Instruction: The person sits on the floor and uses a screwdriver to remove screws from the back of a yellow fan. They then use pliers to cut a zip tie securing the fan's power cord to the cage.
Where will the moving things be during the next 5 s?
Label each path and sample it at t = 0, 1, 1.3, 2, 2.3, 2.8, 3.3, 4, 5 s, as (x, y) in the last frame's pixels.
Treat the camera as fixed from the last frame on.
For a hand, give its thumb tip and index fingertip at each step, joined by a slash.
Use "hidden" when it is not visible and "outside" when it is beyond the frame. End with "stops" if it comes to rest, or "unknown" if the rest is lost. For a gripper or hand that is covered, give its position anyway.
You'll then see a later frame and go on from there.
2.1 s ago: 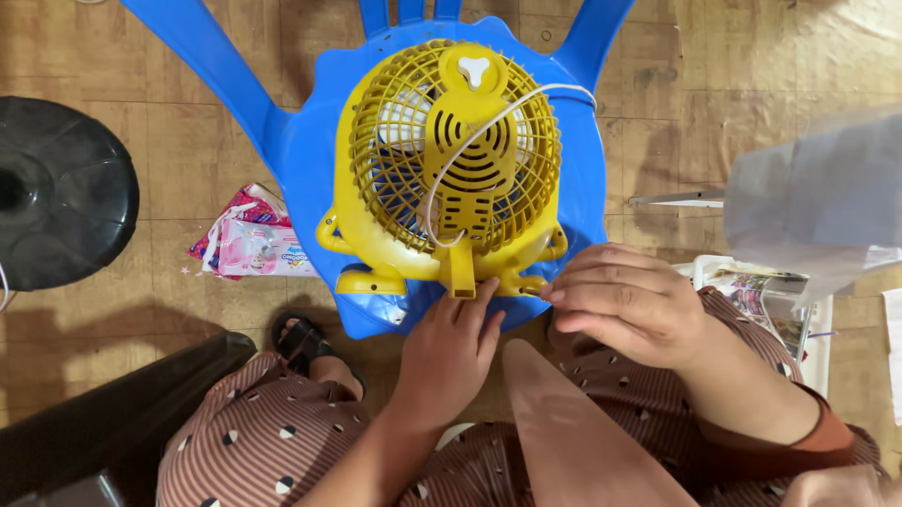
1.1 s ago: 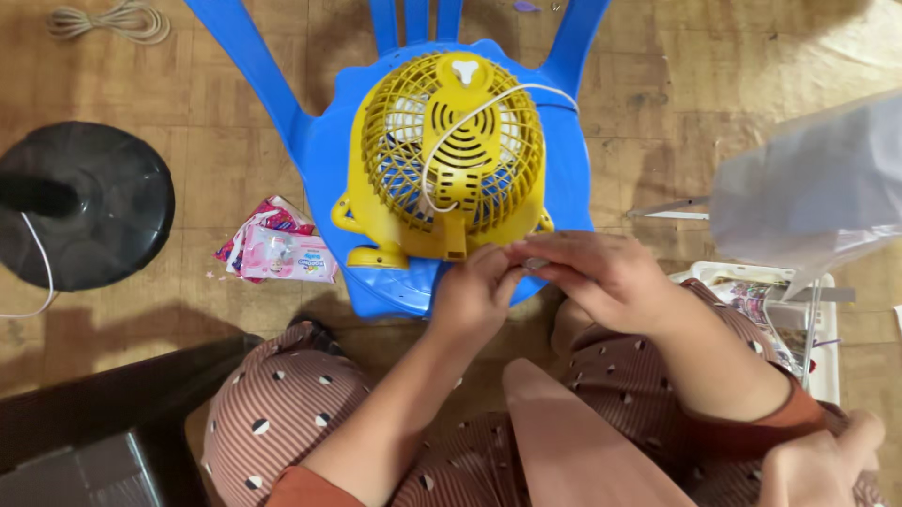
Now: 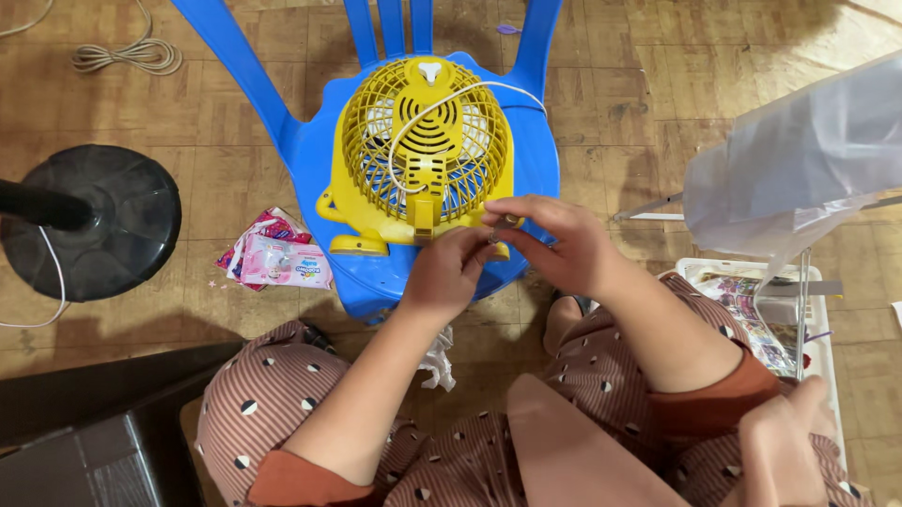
right hand: (502, 237)/(495, 208) (499, 254)/(489, 232) (508, 248)/(489, 219) (505, 237)/(497, 214) (506, 247)/(500, 205) (506, 249)/(496, 223) (499, 250)/(486, 220) (492, 238)/(514, 215) (492, 240)/(511, 209)

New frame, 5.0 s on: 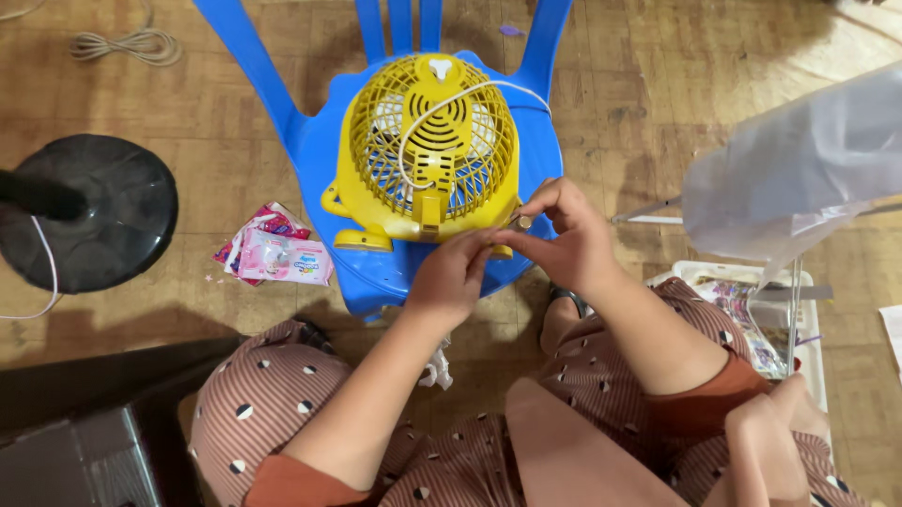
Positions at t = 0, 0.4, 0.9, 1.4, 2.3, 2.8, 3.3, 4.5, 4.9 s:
yellow plastic fan: (430, 149) (430, 149) (420, 130) (418, 117) (416, 117) (398, 121) (392, 116) stops
small clear-handled screwdriver: (517, 224) (532, 216) (547, 208) (575, 197) (567, 194) (553, 200) (571, 228) (502, 240) (495, 231)
left hand: (488, 250)/(498, 233) (371, 239)/(369, 250) (327, 192)/(307, 176) (313, 188)/(293, 171) (336, 194)/(312, 187) stops
right hand: (499, 239)/(519, 209) (564, 191)/(553, 184) (516, 208)/(516, 206) (539, 184)/(534, 170) (537, 182)/(535, 166) (546, 213)/(534, 196) (561, 241)/(567, 207) (516, 265)/(503, 238) (510, 259)/(494, 237)

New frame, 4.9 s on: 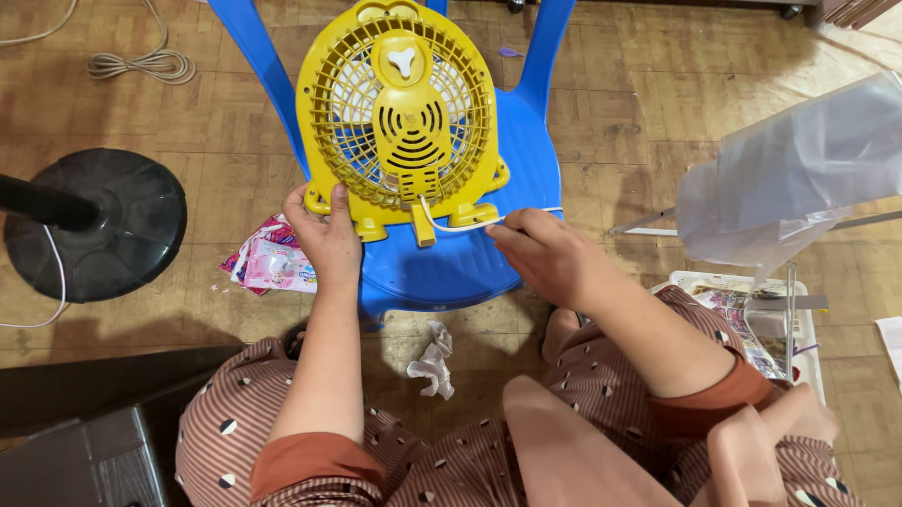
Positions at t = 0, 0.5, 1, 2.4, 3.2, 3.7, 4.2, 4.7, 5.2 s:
yellow plastic fan: (399, 117) (400, 114) (398, 116) (420, 141) (439, 137) stops
small clear-handled screwdriver: (493, 227) (487, 230) hidden (500, 211) (505, 197) stops
left hand: (339, 189)/(313, 183) (342, 188)/(313, 183) (341, 189)/(313, 183) (355, 183)/(333, 185) (504, 211)/(500, 192) (506, 210)/(501, 191) (502, 211)/(503, 192) (505, 215)/(509, 196) (506, 230)/(509, 207)
right hand: (507, 254)/(492, 232) (506, 254)/(487, 241) (506, 248)/(497, 231) (506, 206)/(494, 183) (498, 206)/(498, 191) (499, 202)/(512, 184) (499, 215)/(510, 185) (496, 200)/(517, 186) (488, 208)/(517, 194)

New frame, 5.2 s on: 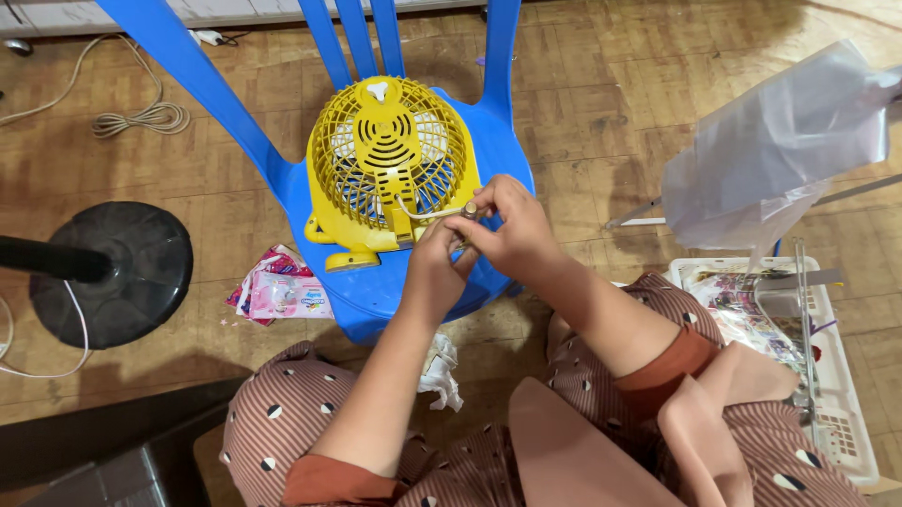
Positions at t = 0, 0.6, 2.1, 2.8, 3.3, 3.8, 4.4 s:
yellow plastic fan: (390, 166) (390, 166) (383, 145) (381, 117) (384, 136) (381, 152) (376, 150)
small clear-handled screwdriver: (469, 211) (554, 164) (499, 204) (509, 163) (497, 205) (491, 214) (484, 224)
left hand: (472, 242)/(471, 220) (469, 258)/(465, 229) (450, 237)/(459, 230) (451, 203)/(459, 190) (453, 233)/(459, 218) (461, 248)/(464, 237) (462, 250)/(465, 238)
right hand: (450, 223)/(477, 206) (524, 160)/(528, 161) (479, 219)/(477, 207) (481, 166)/(480, 172) (476, 211)/(472, 199) (466, 232)/(461, 214) (466, 233)/(461, 212)

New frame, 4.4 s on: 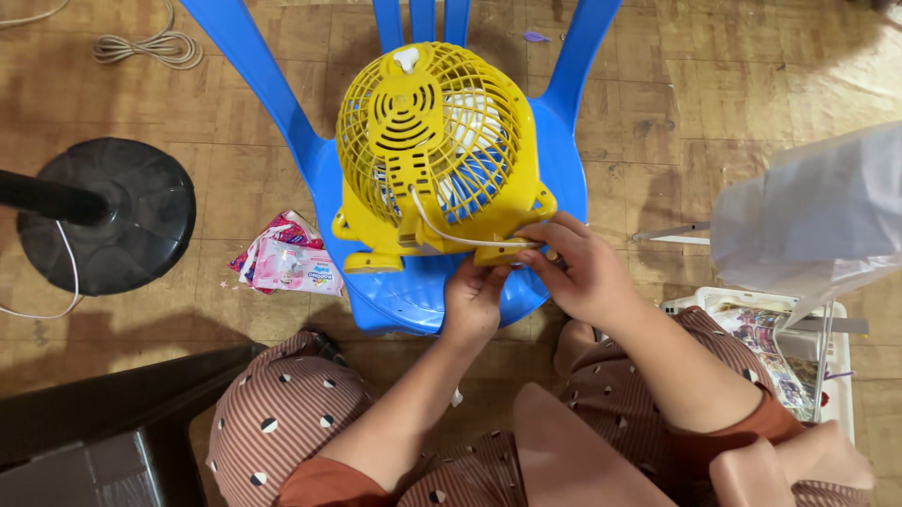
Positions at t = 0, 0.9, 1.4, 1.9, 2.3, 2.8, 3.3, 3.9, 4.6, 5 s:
yellow plastic fan: (440, 151) (450, 161) (458, 168) (458, 137) (468, 172) (468, 148) (491, 148) stops
small clear-handled screwdriver: (547, 252) (566, 247) (564, 208) (583, 206) (595, 206) (613, 205) (638, 205) (569, 268) (579, 260) (609, 202)
left hand: (507, 266)/(511, 252) (505, 244)/(524, 249) (341, 218)/(343, 219) (383, 209)/(355, 182) (383, 194)/(362, 169) (394, 196)/(360, 163) (476, 220)/(461, 183) (433, 238)/(418, 191) (390, 163)/(357, 119) (368, 163)/(328, 115)
right hand: (526, 258)/(524, 234) (542, 264)/(537, 245) (537, 212)/(542, 222) (546, 214)/(538, 193) (561, 194)/(555, 164) (549, 188)/(547, 152) (591, 169)/(608, 147) (521, 217)/(533, 201) (532, 217)/(546, 203) (573, 196)/(602, 151)

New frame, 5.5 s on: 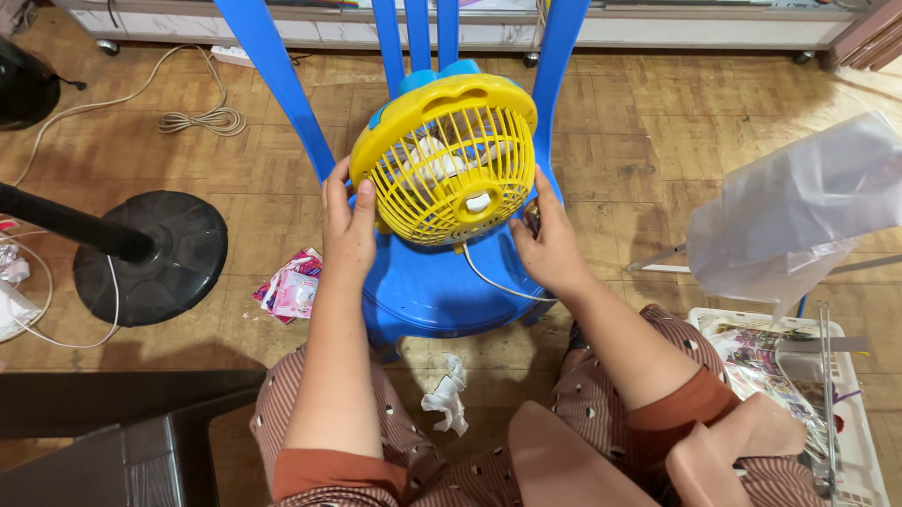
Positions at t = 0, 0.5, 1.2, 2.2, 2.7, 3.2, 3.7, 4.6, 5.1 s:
yellow plastic fan: (447, 158) (456, 154) (376, 194) (340, 197) (367, 188) (371, 189) (401, 171) (407, 180) (407, 187)
small clear-handled screwdriver: (533, 215) (528, 232) (480, 224) (480, 224) (480, 224) (480, 224) (480, 224) (480, 224) hidden
blue-handled pliers: hidden hidden hidden hidden hidden hidden (526, 151) (503, 204) (492, 223)
left hand: (370, 182)/(356, 158) (343, 187)/(320, 163) (281, 207)/(293, 184) (212, 231)/(249, 197) (258, 223)/(281, 207) (303, 214)/(292, 198) (349, 199)/(327, 191) (349, 176)/(345, 143) (361, 188)/(351, 167)
right hand: (514, 220)/(537, 167) (540, 197)/(544, 183) (471, 253)/(456, 222) (429, 181)/(415, 151) (423, 192)/(409, 147) (445, 162)/(454, 145) (521, 135)/(532, 143) (499, 228)/(492, 149) (484, 229)/(485, 148)

